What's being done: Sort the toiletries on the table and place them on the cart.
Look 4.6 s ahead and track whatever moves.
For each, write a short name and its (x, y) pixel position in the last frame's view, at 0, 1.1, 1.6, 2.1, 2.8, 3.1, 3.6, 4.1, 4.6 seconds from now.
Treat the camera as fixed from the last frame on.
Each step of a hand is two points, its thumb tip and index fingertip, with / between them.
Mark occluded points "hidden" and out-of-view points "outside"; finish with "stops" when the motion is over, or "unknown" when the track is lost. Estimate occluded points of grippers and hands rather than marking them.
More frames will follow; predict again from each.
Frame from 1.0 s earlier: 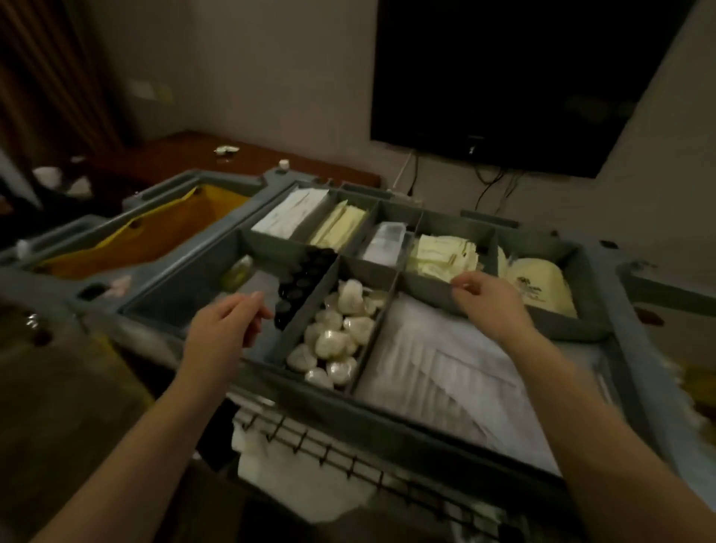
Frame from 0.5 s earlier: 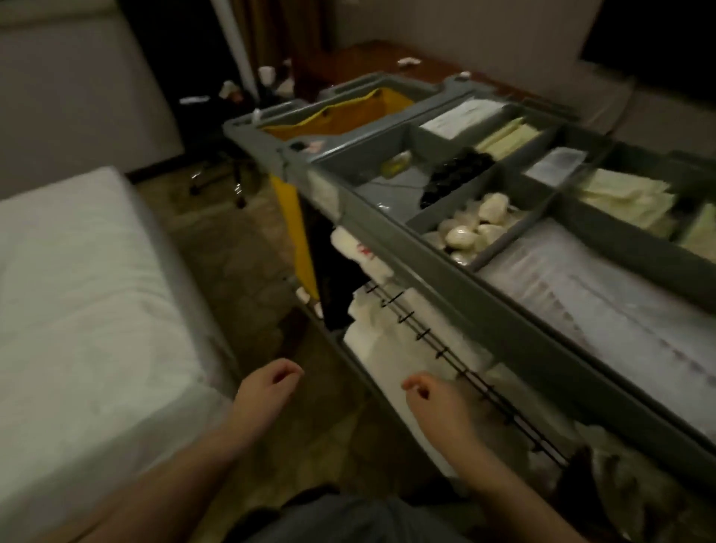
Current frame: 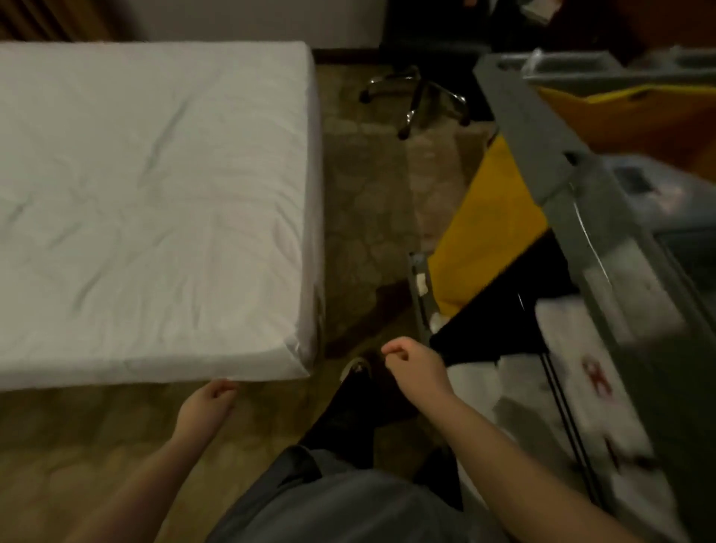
pale yellow toiletry sachet: outside outside outside outside outside outside outside outside (586, 4)
small dark bottle with white label: outside outside outside outside outside outside outside (711, 12) (542, 35)
left hand: (233, 393)/(240, 392) (329, 21)/(331, 25) outside/(482, 6) (603, 0)/(604, 1) outside outside outside outside/(669, 9) (587, 7)/(584, 12)
right hand: (389, 353)/(381, 353) outside (502, 45)/(501, 42) (640, 3)/outside outside outside outside (711, 6)/outside (550, 21)/(550, 42)

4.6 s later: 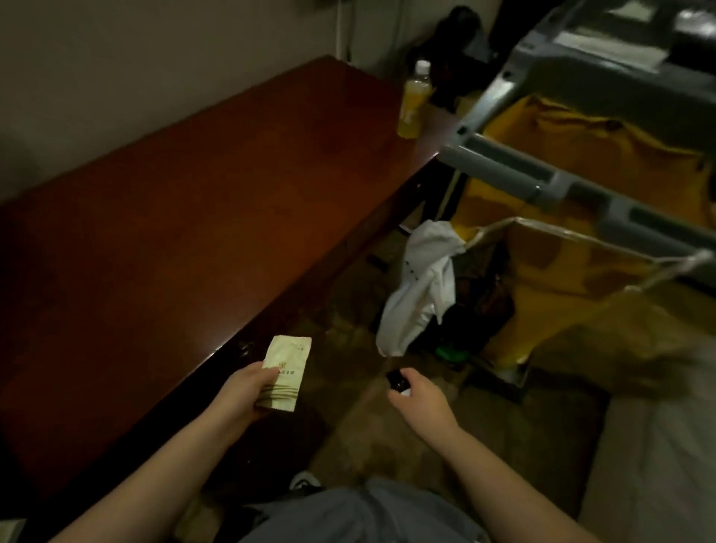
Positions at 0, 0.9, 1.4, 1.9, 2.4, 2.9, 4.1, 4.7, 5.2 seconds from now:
pale yellow toiletry sachet: (284, 372) outside outside outside outside outside outside outside (625, 11)
small dark bottle with white label: (401, 385) outside outside outside outside outside hidden hidden hidden
left hand: (279, 371)/(288, 369) outside outside outside outside outside outside outside (705, 11)/(707, 3)
right hand: (385, 388)/(394, 368) outside outside outside outside outside outside outside outside

